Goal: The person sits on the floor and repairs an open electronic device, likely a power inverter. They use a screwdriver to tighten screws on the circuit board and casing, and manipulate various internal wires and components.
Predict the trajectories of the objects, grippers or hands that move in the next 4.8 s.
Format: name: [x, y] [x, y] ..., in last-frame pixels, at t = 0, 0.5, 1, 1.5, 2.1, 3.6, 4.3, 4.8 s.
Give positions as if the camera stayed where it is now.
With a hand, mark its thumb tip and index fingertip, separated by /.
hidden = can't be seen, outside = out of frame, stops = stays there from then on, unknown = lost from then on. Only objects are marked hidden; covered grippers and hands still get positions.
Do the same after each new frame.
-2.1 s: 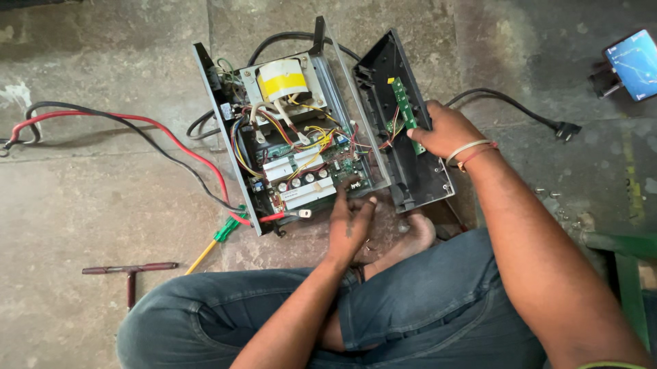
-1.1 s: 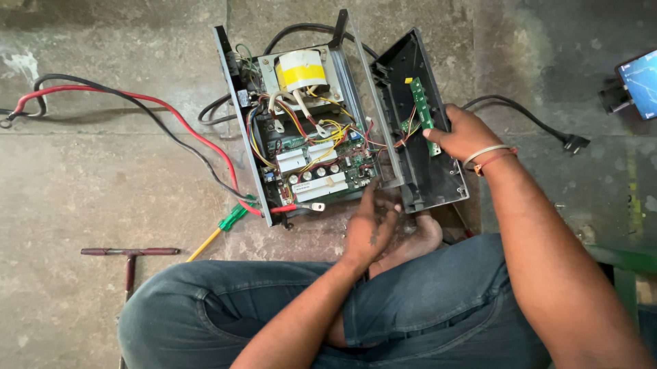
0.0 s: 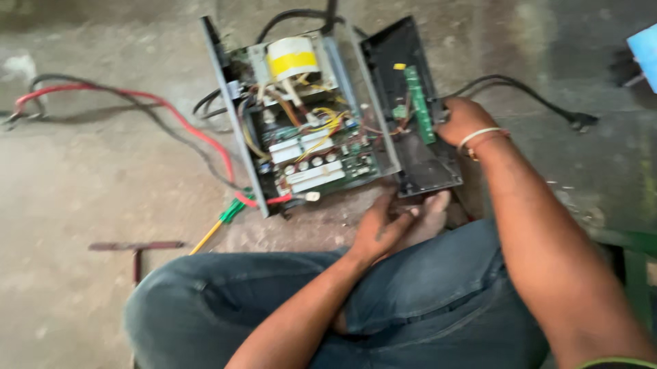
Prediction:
black plastic front panel with green circuit strip: [410, 108] [415, 104] [409, 122] [409, 122] [409, 122] [395, 106] [391, 104] [389, 102]
small dusty paintbrush: hidden hidden hidden hidden hidden [463, 93] [405, 156] [393, 160]
left hand: [411, 215]/[395, 189] [165, 293]/[148, 267] [226, 316]/[220, 308] [237, 315]/[227, 306] [198, 366]/[181, 350] [386, 191]/[393, 192] [389, 193]/[399, 185] [387, 193]/[395, 187]
right hand: [435, 127]/[443, 108] [436, 132]/[442, 119] [521, 156]/[514, 138] [522, 239]/[531, 232] [527, 240]/[542, 238] [473, 74]/[473, 57] [393, 136]/[390, 129] [390, 143]/[384, 139]

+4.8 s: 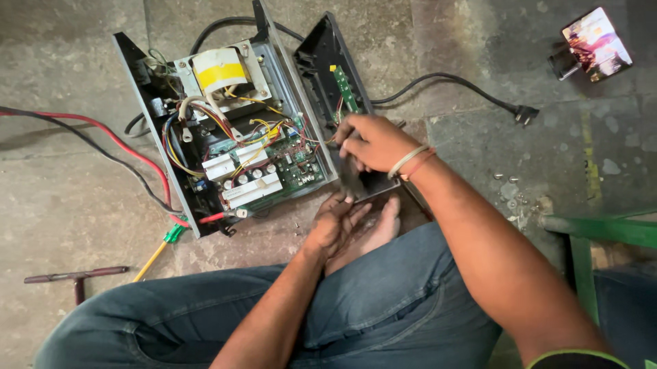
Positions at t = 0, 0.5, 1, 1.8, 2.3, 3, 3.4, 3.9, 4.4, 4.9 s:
small dusty paintbrush: [350, 167] [341, 149] [365, 156] [340, 110] [321, 113] [328, 134] [333, 147] [350, 175] [343, 134] [323, 95]
left hand: [351, 198]/[359, 191] [349, 199]/[356, 187] [350, 200]/[354, 184] [345, 199]/[352, 183] [343, 197]/[349, 186] [350, 192]/[358, 180] [354, 197]/[359, 174] [356, 196]/[360, 177] [354, 200]/[358, 178] [348, 200]/[353, 182]
right hand: [345, 149]/[338, 146] [343, 144]/[341, 137] [352, 147]/[348, 141] [341, 104]/[338, 97] [320, 107]/[316, 103] [336, 140]/[325, 132] [343, 139]/[335, 134] [348, 150]/[340, 151] [347, 122]/[337, 117] [321, 104]/[322, 98]

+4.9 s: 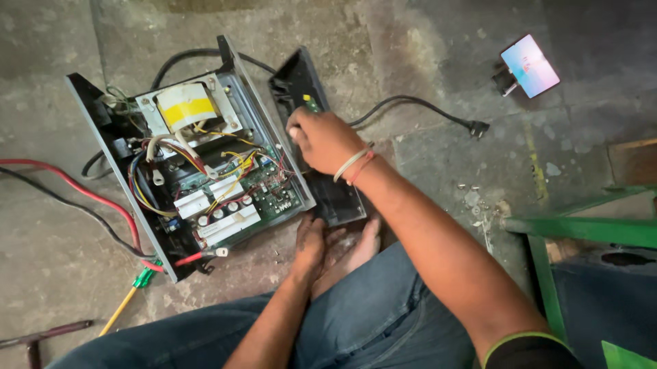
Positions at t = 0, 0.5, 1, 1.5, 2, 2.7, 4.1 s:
black plastic front panel with green circuit strip: [317, 138] [319, 143] [324, 147] [326, 149] [328, 147] [331, 149] [336, 151]
small dusty paintbrush: [294, 125] [295, 131] [291, 94] [300, 113] [298, 98] [294, 105] [289, 90]
right hand: [293, 134]/[293, 128] [294, 143]/[290, 132] [295, 114]/[289, 104] [300, 117]/[295, 109] [299, 105]/[302, 99] [303, 99]/[305, 94] [288, 85]/[284, 79]

